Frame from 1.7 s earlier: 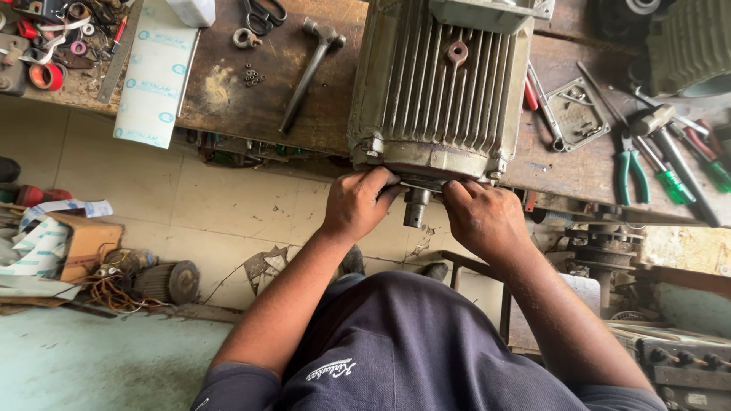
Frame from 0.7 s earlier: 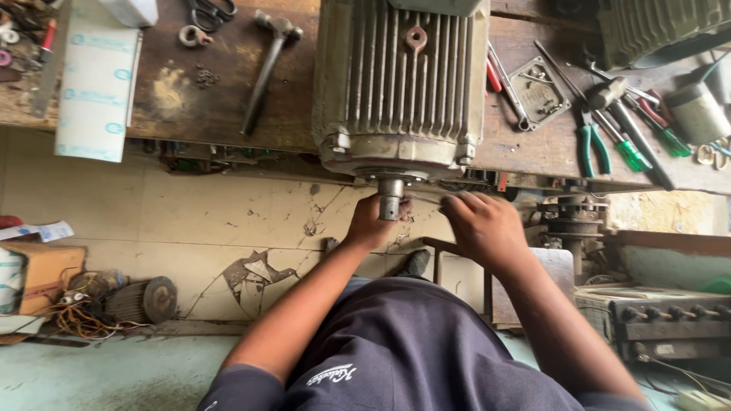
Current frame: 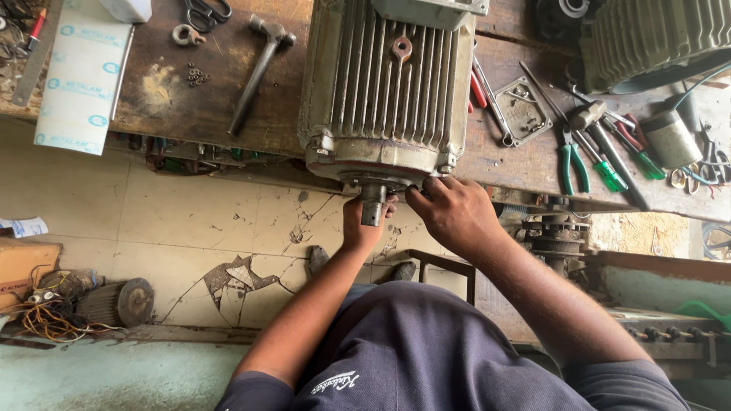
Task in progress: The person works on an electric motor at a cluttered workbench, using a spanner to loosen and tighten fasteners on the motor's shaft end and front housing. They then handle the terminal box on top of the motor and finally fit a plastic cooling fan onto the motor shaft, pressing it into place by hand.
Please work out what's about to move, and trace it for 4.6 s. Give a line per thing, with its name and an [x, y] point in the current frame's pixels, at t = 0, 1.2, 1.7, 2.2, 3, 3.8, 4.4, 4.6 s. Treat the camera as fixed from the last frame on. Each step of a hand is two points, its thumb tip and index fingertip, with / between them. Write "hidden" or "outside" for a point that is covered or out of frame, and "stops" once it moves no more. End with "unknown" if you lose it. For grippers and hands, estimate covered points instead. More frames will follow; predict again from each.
small steel spanner: [401, 193] [402, 198] [406, 215] [404, 192] [411, 193] [403, 197] stops
left hand: [397, 194]/[397, 194] [395, 196]/[391, 197] [391, 204]/[390, 201] [398, 193]/[396, 197] [398, 194]/[398, 192] [388, 197]/[379, 199] [386, 200]/[378, 203] [388, 195]/[385, 198]
right hand: [427, 204]/[414, 192] [402, 194]/[407, 195] [407, 218]/[407, 208] [426, 206]/[417, 192] [436, 202]/[431, 194] [412, 197]/[417, 195] [408, 201]/[416, 200] [405, 199]/[415, 200]

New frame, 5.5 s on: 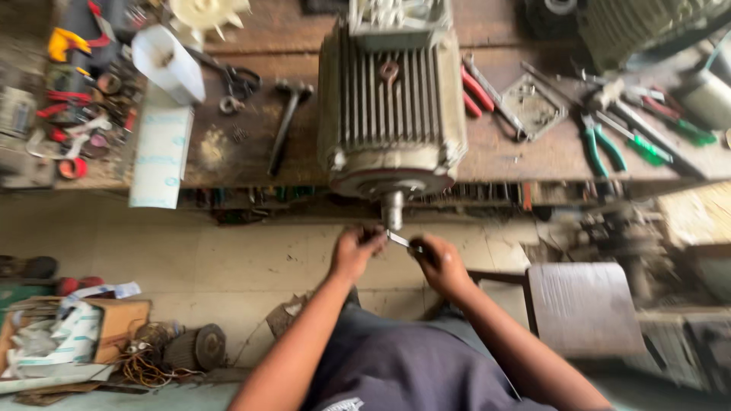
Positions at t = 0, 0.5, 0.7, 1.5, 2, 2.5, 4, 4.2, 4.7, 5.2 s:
small steel spanner: [401, 241] [391, 208] [391, 210] [372, 218] [360, 231] [390, 215] [367, 224] [371, 219] [377, 230] [382, 219]
left hand: [390, 227]/[391, 223] [390, 209]/[385, 211] [392, 213]/[386, 214] [373, 219]/[369, 212] [362, 234]/[359, 226] [384, 219]/[381, 222] [360, 231]/[356, 227] [365, 225]/[367, 217] [372, 226]/[373, 226] [379, 221]/[378, 223]
right hand: [408, 246]/[409, 236] [413, 220]/[409, 204] [412, 220]/[409, 208] [351, 215]/[341, 208] [354, 236]/[353, 226] [420, 224]/[426, 221] [347, 230]/[336, 221] [347, 226]/[341, 213] [384, 245]/[377, 231] [412, 231]/[419, 227]

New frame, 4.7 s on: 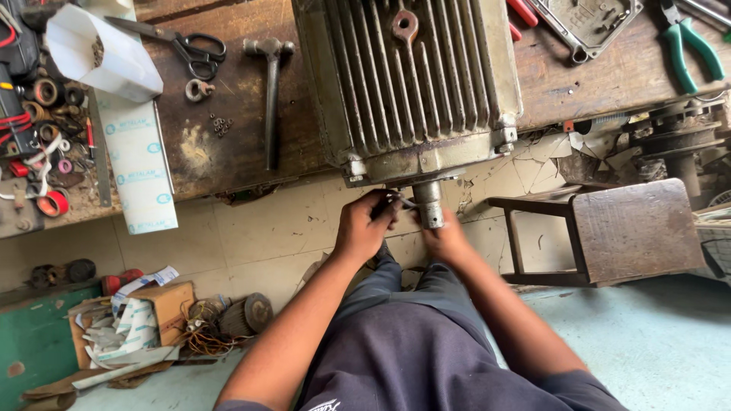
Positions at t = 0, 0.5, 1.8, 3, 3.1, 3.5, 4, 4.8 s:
small steel spanner: [404, 202] [408, 189] [406, 199] hidden hidden hidden hidden [458, 184]
left hand: [399, 202]/[400, 201] [405, 194]/[405, 195] [406, 201]/[398, 204] [403, 202]/[395, 196] [404, 203]/[394, 198] [402, 202]/[392, 200] [397, 199]/[389, 197] [445, 177]/[446, 172]
right hand: [414, 215]/[404, 201] [444, 196]/[452, 190] [446, 193]/[447, 186] [411, 201]/[410, 197] [409, 201]/[405, 196] [402, 190]/[396, 187] [390, 186]/[389, 180] [462, 187]/[465, 173]

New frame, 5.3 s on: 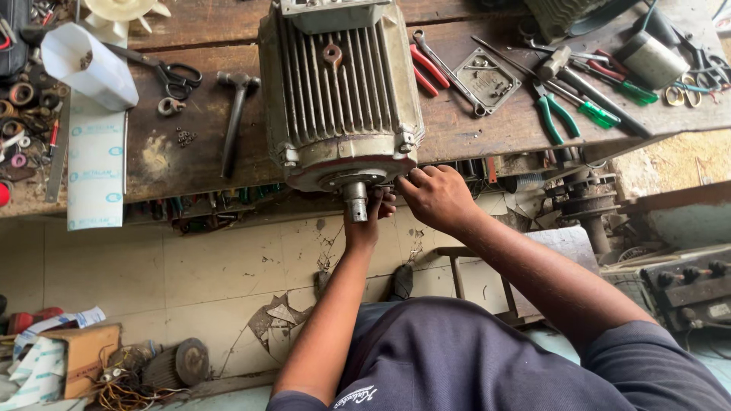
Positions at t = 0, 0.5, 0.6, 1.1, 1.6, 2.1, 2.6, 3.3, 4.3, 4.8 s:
small steel spanner: [389, 187] [391, 189] [388, 190] [382, 196] [386, 203] [404, 216] [343, 192] [365, 182] [373, 193] [409, 181]
left hand: [383, 182]/[389, 181] [381, 189]/[383, 186] [381, 191]/[384, 187] [375, 200]/[375, 198] [381, 205]/[382, 211] [392, 219]/[395, 214] [349, 202]/[331, 196] [359, 189]/[344, 187] [352, 199]/[339, 194] [353, 197]/[336, 193]
right hand: [411, 192]/[406, 180] [409, 200]/[406, 192] [413, 202]/[408, 192] [392, 203]/[395, 198] [383, 203]/[394, 204] [400, 220]/[403, 211] [376, 199]/[356, 187] [399, 190]/[383, 183] [393, 199]/[401, 203] [422, 187]/[424, 180]

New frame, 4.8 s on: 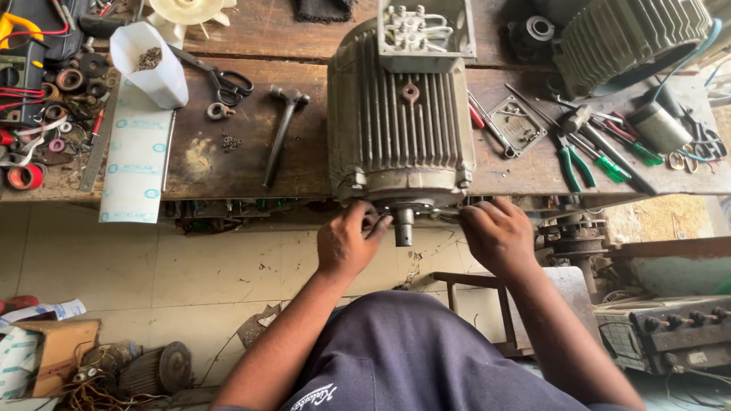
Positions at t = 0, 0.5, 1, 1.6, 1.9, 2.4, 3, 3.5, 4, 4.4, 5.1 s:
small steel spanner: [448, 211] [434, 210] [442, 210] [441, 210] [446, 212] [484, 212] [511, 190] [498, 165] [478, 146] hidden hidden
steel motor shaft: [403, 227] [402, 227] [403, 227] [401, 229] [398, 225] [387, 227] [380, 231] [389, 225] [390, 225] [403, 228] [403, 228]
left hand: [390, 219]/[373, 214] [401, 229]/[399, 245] [404, 228]/[407, 240] [402, 227]/[413, 231] [407, 223]/[406, 223] [387, 232]/[358, 221] [376, 245]/[349, 244] [383, 231]/[365, 239] [388, 233]/[373, 238] [326, 221]/[317, 220] [238, 135]/[223, 116]
right hand: [459, 218]/[463, 213] [452, 215]/[440, 201] [457, 212]/[456, 205] [446, 212]/[453, 212] [444, 217]/[448, 215] [459, 220]/[461, 212] [488, 200]/[491, 198] [478, 173]/[476, 157] [458, 161]/[457, 132] [467, 168]/[474, 151] [426, 260]/[418, 264]

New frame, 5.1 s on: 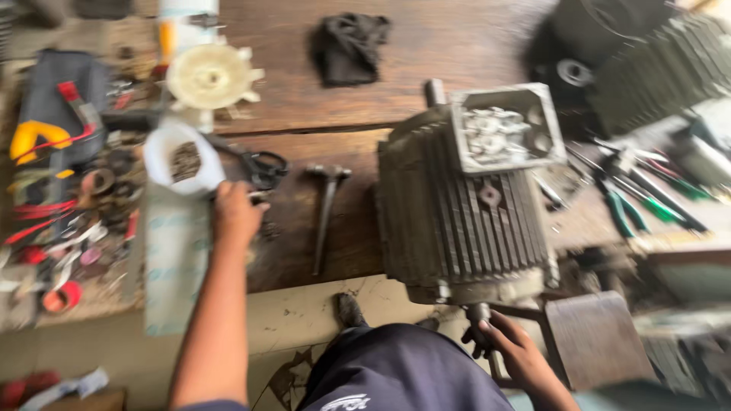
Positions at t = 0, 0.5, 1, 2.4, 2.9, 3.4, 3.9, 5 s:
metal lifting eye bolt: [256, 198] [406, 203] [475, 184] [462, 175] [484, 182] [486, 178] [488, 178] [493, 174]
left hand: [268, 205]/[252, 188] [395, 210]/[394, 197] [448, 171]/[453, 168] [446, 173]/[447, 156] [474, 186]/[465, 177] [477, 186]/[476, 167] [480, 180]/[472, 176] [497, 176]/[496, 157]
right hand: [483, 324]/[471, 324] [472, 333]/[477, 309] [533, 318]/[522, 295] [452, 199]/[460, 164] [481, 185]/[485, 163] [488, 195]/[487, 166] [479, 195]/[501, 163] [509, 186]/[512, 170]

